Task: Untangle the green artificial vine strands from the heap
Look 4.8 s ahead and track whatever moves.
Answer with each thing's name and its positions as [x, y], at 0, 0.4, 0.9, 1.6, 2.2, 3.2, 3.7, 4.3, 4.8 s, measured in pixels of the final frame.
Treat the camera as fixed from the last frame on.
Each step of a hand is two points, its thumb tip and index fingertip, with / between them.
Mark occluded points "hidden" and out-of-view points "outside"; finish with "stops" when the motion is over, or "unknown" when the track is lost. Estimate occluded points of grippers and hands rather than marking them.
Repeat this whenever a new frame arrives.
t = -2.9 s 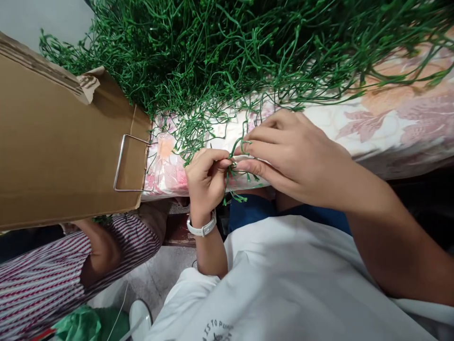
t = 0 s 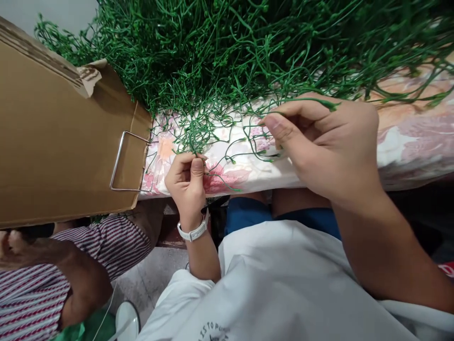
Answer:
tangled bunch of green vine strands: [204, 152] [201, 142] [199, 143] [197, 145] [162, 162] [166, 168] [183, 172] [200, 174] [217, 161]
green artificial vine strand: [309, 101] [285, 154] [250, 174] [239, 167] hidden hidden hidden hidden hidden
green artificial vine strand: hidden hidden hidden hidden hidden hidden hidden [239, 163] [268, 159]
left hand: [198, 157]/[202, 162] [199, 152]/[201, 158] [207, 156]/[209, 160] [201, 160]/[202, 166] [127, 179]/[135, 183] [89, 189]/[127, 170] [131, 193]/[163, 187] [137, 169]/[160, 175] [150, 156]/[153, 165]
right hand: [268, 117]/[267, 136] [271, 137]/[272, 79] [237, 166]/[227, 139] [244, 157]/[239, 166] [256, 103]/[243, 114] [250, 140]/[248, 135] [202, 191]/[204, 164] [226, 171]/[227, 175] [257, 131]/[271, 140]

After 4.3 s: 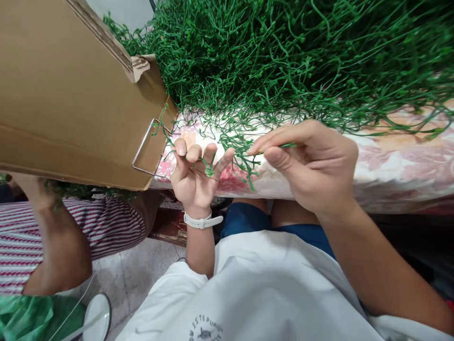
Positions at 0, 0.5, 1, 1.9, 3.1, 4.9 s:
tangled bunch of green vine strands: [231, 156] [244, 150] [212, 141] [226, 149] [221, 145] [259, 158]
green artificial vine strand: [273, 148] [294, 152] [353, 85] hidden hidden hidden
left hand: [173, 145]/[189, 155] [179, 140]/[183, 146] [156, 140]/[158, 144] [150, 143]/[186, 151] [210, 146]/[213, 141] [249, 146]/[246, 133]
right hand: [258, 154]/[261, 156] [292, 125]/[299, 137] [324, 103]/[333, 69] [256, 154]/[249, 146] unknown

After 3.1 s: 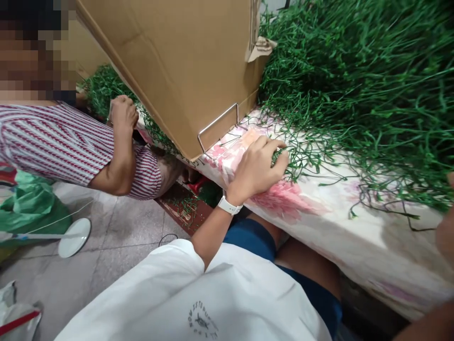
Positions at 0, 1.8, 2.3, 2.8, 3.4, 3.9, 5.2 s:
tangled bunch of green vine strands: [297, 157] [352, 193] [368, 166] [355, 161] [365, 154] [326, 141] [346, 159]
left hand: [285, 153]/[287, 149] [355, 176]/[349, 161] [372, 177]/[350, 143] [341, 151]/[338, 142] [333, 145]/[344, 149] [313, 131]/[309, 135] [341, 169]/[345, 151]

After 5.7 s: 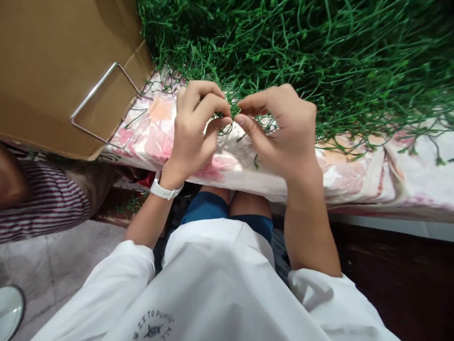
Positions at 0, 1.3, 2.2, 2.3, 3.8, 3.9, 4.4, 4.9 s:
tangled bunch of green vine strands: [231, 112] [225, 119] [214, 119] [216, 119] [209, 118] [211, 120] [227, 130] [218, 127]
left hand: [237, 121]/[230, 118] [221, 120]/[223, 122] [210, 118]/[206, 125] [209, 117]/[207, 123] [197, 112]/[199, 121] [199, 112]/[204, 118] [221, 127]/[223, 129] [211, 118]/[204, 132]
right hand: [240, 116]/[238, 117] [247, 113]/[250, 99] [310, 82]/[307, 100] [290, 92]/[298, 83] unknown

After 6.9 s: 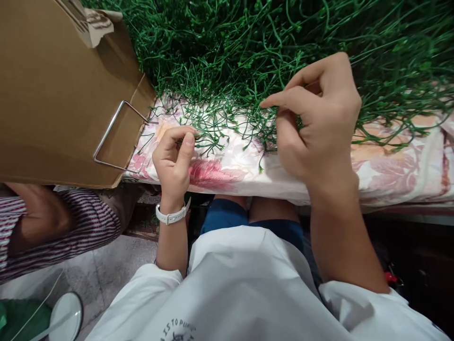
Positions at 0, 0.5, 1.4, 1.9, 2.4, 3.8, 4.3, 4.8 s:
tangled bunch of green vine strands: [209, 138] [212, 143] [212, 140] [204, 138] [203, 135] [173, 131] [213, 134] [219, 147]
left hand: [190, 137]/[195, 135] [189, 140]/[195, 138] [190, 136]/[197, 134] [166, 128]/[172, 134] [170, 141]/[175, 122] [38, 138]/[100, 103] [94, 118]/[165, 98] [88, 118]/[151, 163]
right hand: [287, 106]/[261, 104] [234, 141]/[231, 144] [229, 151]/[232, 144] [232, 142]/[241, 147] [249, 119]/[257, 134] [244, 133]/[243, 134] [248, 128]/[246, 108] [262, 119]/[256, 127]

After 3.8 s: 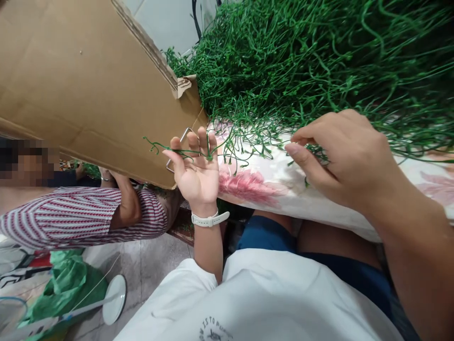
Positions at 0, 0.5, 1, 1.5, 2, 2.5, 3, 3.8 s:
tangled bunch of green vine strands: [231, 147] [264, 149] [268, 159] [256, 156] [274, 152] [259, 154] [251, 160] [268, 171]
left hand: [162, 150]/[190, 131] [195, 140]/[231, 126] [194, 141]/[213, 168] [174, 136]/[192, 162] [274, 151]/[273, 150] [257, 136]/[243, 165] [249, 145]/[243, 166] [270, 161]/[260, 178]
right hand: [291, 149]/[291, 149] [296, 145]/[294, 129] [310, 137]/[304, 144] [338, 128]/[309, 148] [339, 127]/[309, 146] [297, 146]/[300, 161] unknown

